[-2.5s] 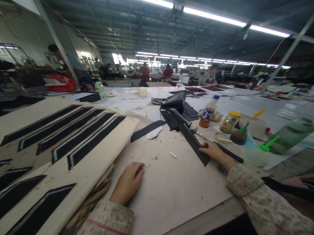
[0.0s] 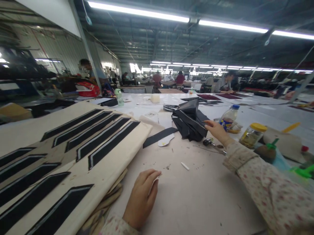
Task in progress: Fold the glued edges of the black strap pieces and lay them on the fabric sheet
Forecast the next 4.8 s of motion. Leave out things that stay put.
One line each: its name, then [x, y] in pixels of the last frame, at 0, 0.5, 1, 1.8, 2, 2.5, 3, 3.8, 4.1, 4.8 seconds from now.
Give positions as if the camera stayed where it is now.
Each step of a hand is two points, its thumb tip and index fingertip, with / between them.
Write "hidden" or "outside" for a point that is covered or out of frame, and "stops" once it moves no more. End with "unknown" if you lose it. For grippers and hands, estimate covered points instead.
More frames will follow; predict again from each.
black strap piece with glued edges: [104, 136] [104, 136] [104, 136] [104, 136] [110, 132] [132, 129] [217, 234] [203, 224] [202, 226] [203, 228]
left hand: [156, 183]/[161, 174] [161, 192]/[166, 188] [132, 171]/[133, 167] [100, 154]/[93, 156] [97, 155]/[93, 151] [127, 133]/[132, 109] [177, 177]/[184, 134] [167, 179]/[169, 169] [165, 178]/[168, 172] [164, 181]/[170, 176]
right hand: [203, 126]/[201, 123] [188, 155]/[186, 153] [188, 156]/[185, 155] [187, 157]/[184, 156] [188, 157]/[184, 156] [183, 166]/[180, 158] [195, 156]/[191, 153] [176, 177]/[170, 172] [175, 178]/[171, 174] [175, 180]/[171, 180]

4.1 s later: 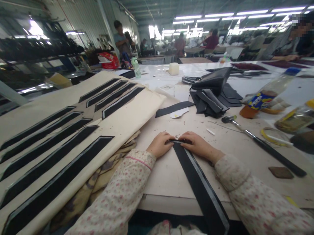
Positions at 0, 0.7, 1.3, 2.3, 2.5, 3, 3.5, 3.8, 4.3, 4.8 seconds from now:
black strap piece with glued edges: [198, 182] [198, 183] [196, 182] [200, 186] [198, 186] [196, 191] [207, 208] [181, 166] [180, 164] [187, 167]
left hand: [172, 143]/[176, 140] [170, 145]/[177, 143] [163, 141]/[170, 141] [181, 146]/[183, 143] [180, 147]/[181, 144] [180, 150]/[181, 150] [182, 168]/[188, 163] [160, 165]/[164, 162] [155, 160]/[161, 153] [156, 159]/[158, 155]
right hand: [181, 145]/[178, 141] [181, 146]/[177, 146] [188, 145]/[183, 147] [182, 151]/[183, 144] [182, 152]/[183, 143] [188, 154]/[187, 153] [195, 180]/[186, 172] [192, 168]/[183, 162] [181, 163]/[173, 153] [164, 159]/[160, 156]

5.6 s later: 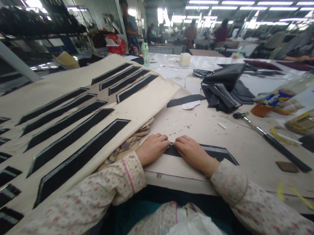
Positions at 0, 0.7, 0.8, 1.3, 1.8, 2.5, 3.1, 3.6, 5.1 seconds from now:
black strap piece with glued edges: [197, 153] [191, 153] [192, 154] [192, 154] [196, 154] [199, 155] [203, 155] [201, 152] [186, 153]
left hand: [169, 147]/[169, 146] [173, 147]/[178, 140] [174, 147]/[179, 143] [179, 150]/[179, 151] [185, 149]/[183, 149] [193, 149]/[192, 150] [200, 153]/[202, 153] [197, 150]/[199, 146] [202, 150]/[203, 148]
right hand: [176, 148]/[173, 149] [186, 147]/[180, 144] [189, 148]/[182, 144] [188, 150]/[182, 148] [200, 149]/[194, 146] [206, 151]/[198, 147] [212, 153]/[203, 150] [216, 152]/[209, 144] [221, 153]/[216, 144]

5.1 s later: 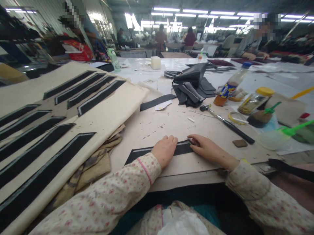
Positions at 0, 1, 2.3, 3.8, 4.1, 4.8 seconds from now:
black strap piece with glued edges: [162, 153] [162, 163] stops
left hand: [175, 147]/[176, 144] [179, 139]/[184, 138] [179, 141]/[184, 140] [176, 138]/[176, 138] [174, 137]/[177, 139] [176, 143]/[177, 139]
right hand: [192, 146]/[187, 138] [186, 141]/[185, 139] [196, 142]/[190, 142] [184, 142]/[177, 140] stops

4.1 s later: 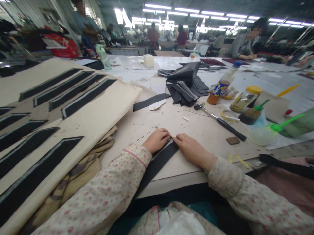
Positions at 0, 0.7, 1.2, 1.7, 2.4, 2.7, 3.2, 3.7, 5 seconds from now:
black strap piece with glued edges: [156, 164] [156, 166] [157, 166] [158, 167] [157, 166] [154, 167] [169, 159] [174, 154] [171, 153]
left hand: [169, 137]/[172, 139] [171, 144]/[172, 140] [171, 145]/[170, 142] [171, 146]/[171, 143] [170, 141]/[170, 140] [171, 138]/[173, 138] [159, 124]/[161, 125] [155, 121]/[157, 122] [156, 125]/[157, 126]
right hand: [178, 144]/[172, 143] [178, 144]/[173, 143] [175, 136]/[171, 136] [176, 138]/[173, 140] [179, 144]/[179, 140] [177, 142]/[177, 140] [166, 123]/[164, 124] [159, 125]/[156, 123] [158, 125]/[159, 128]

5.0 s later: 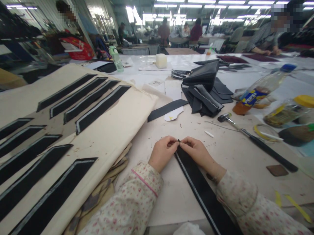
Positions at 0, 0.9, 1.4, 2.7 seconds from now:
black strap piece with glued edges: [198, 183] [200, 185] [200, 183] [208, 110]
left hand: [177, 143]/[178, 144] [175, 145]/[177, 146] [178, 140]/[180, 141] [159, 127]/[162, 125]
right hand: [180, 144]/[179, 146] [180, 146]/[179, 149] [182, 144]/[182, 146] [214, 121]/[208, 112]

